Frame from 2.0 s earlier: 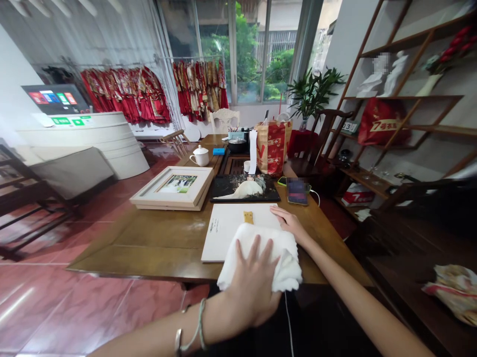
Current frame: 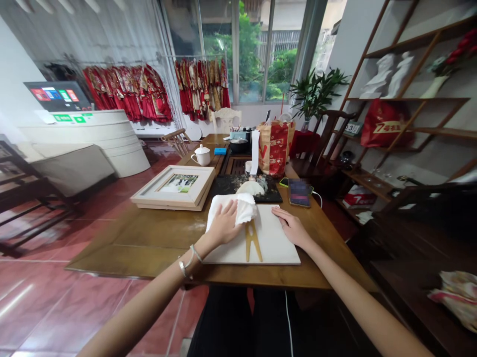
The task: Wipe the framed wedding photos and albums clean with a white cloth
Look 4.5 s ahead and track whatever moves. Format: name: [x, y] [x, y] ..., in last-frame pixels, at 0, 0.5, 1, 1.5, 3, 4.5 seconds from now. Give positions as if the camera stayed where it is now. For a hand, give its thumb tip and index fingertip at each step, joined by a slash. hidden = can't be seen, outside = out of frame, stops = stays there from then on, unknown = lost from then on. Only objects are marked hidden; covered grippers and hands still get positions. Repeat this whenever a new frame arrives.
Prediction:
white cloth: [231, 211] [239, 242] [234, 215] [228, 211] [254, 231] [233, 211]
left hand: [244, 223]/[243, 208] [249, 266]/[259, 241] [247, 228]/[247, 215] [239, 221]/[238, 211] [270, 256]/[275, 233] [246, 224]/[244, 210]

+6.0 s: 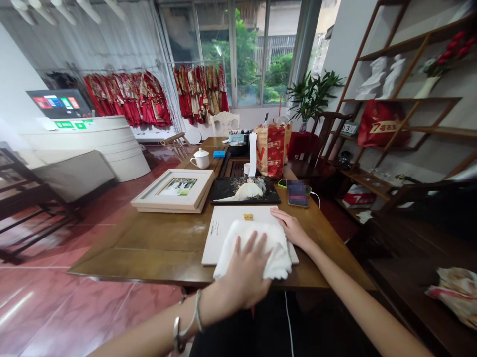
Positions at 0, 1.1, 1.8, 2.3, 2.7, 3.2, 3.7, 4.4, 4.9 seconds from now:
white cloth: [255, 247] [241, 260] [224, 235] [234, 217] [233, 227] [228, 226] [249, 234] [243, 213] [265, 256]
left hand: [274, 277]/[274, 249] [250, 293]/[262, 261] [236, 256]/[242, 237] [247, 229]/[247, 218] [245, 241]/[248, 226] [238, 244]/[243, 229] [266, 265]/[270, 237] [260, 228]/[259, 213] [294, 291]/[292, 253]

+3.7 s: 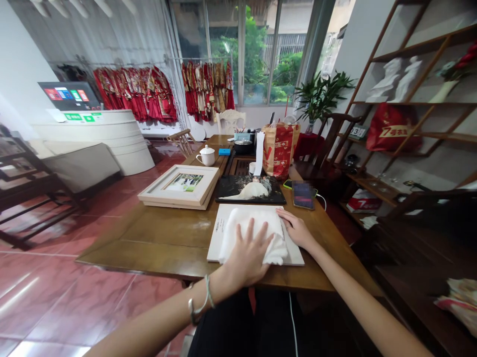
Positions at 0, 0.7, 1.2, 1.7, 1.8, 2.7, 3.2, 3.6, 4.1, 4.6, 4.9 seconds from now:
white cloth: [253, 233] [248, 212] [269, 256] [250, 232] [244, 217] [233, 220] [237, 241] [237, 231] [234, 225] [228, 218] [241, 214]
left hand: [269, 266]/[274, 238] [264, 228]/[264, 213] [298, 293]/[296, 254] [261, 252]/[266, 234] [254, 233]/[256, 219] [243, 240]/[247, 217] [240, 271]/[255, 241] [245, 254]/[252, 229] [243, 247]/[248, 227] [237, 235]/[239, 219] [252, 230]/[253, 213]

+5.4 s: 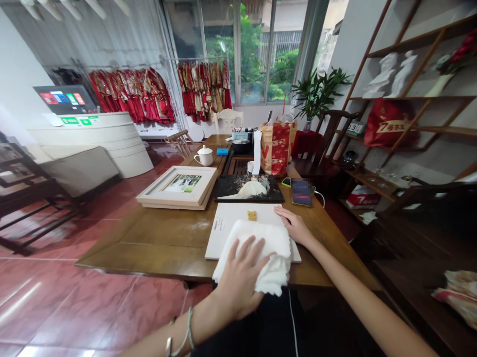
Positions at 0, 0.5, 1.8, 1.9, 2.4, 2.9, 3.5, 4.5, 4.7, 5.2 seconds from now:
white cloth: [256, 253] [230, 211] [264, 255] [260, 254] [246, 211] [260, 252] [241, 211] [236, 218] [253, 216] [257, 274]
left hand: [266, 290]/[275, 256] [240, 223]/[241, 211] [276, 294]/[285, 257] [270, 295]/[280, 260] [257, 227]/[258, 212] [276, 286]/[280, 256] [252, 226]/[254, 211] [242, 238]/[248, 223] [261, 236]/[265, 218] [259, 316]/[274, 279]

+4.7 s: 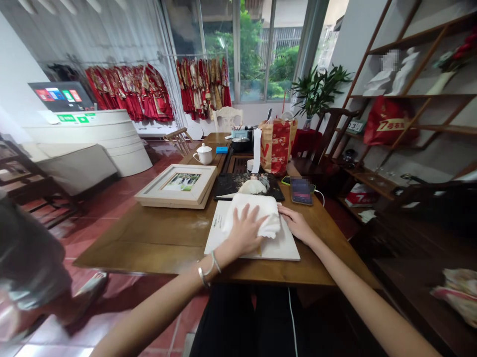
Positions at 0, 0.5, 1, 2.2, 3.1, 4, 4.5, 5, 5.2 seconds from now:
white cloth: [252, 215] [256, 274] [155, 238] [151, 237] stops
white wedding photo plaque with gold stand: [253, 232] [252, 228] [252, 230] [259, 201] [339, 263] [251, 182] [249, 185] [248, 187] [247, 189]
dark wedding photo plaque: [248, 185] [248, 185] [248, 185] [248, 185] [247, 187] [242, 238] [244, 243] [248, 240] [248, 241]
left hand: [261, 235]/[265, 217] [258, 315]/[274, 278] [160, 263]/[186, 243] [238, 186]/[238, 182] [236, 194]/[225, 190] [217, 254]/[198, 247] [214, 264]/[205, 244] [218, 271]/[204, 240] [218, 271]/[202, 242]
right hand: [282, 215]/[271, 209] [281, 215]/[272, 210] [278, 215]/[272, 210] [278, 238]/[271, 220] [375, 273]/[355, 259] [254, 180]/[252, 176] unknown

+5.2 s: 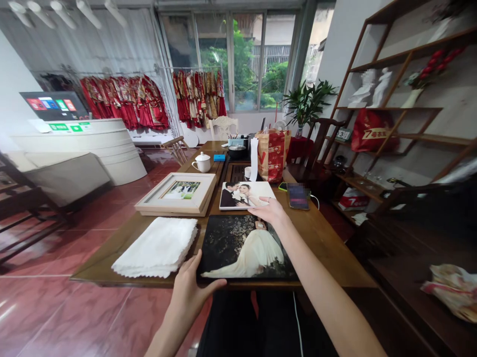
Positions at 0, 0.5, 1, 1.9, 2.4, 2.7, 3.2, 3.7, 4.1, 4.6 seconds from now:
white cloth: [157, 245] [157, 245] [157, 245] [161, 243] [225, 235] [225, 224] [225, 226] [224, 235] [228, 217] [225, 248]
dark wedding photo plaque: [250, 247] [255, 246] [257, 242] [255, 240] stops
left hand: [223, 278]/[205, 249] [226, 277]/[210, 249] [227, 271]/[211, 246] [157, 261]/[169, 238] [228, 256]/[241, 226] [232, 241]/[242, 216] [230, 244]/[238, 220] [230, 256]/[240, 228] [234, 230]/[238, 213] [233, 268]/[241, 235]
right hand: [253, 192]/[248, 193] [259, 199]/[259, 196] [266, 197]/[266, 193] [277, 226]/[275, 215] [275, 225]/[273, 219] [276, 225]/[273, 219] [276, 224]/[273, 219] [276, 225]/[272, 219] [276, 224]/[273, 218] [279, 221]/[274, 214]

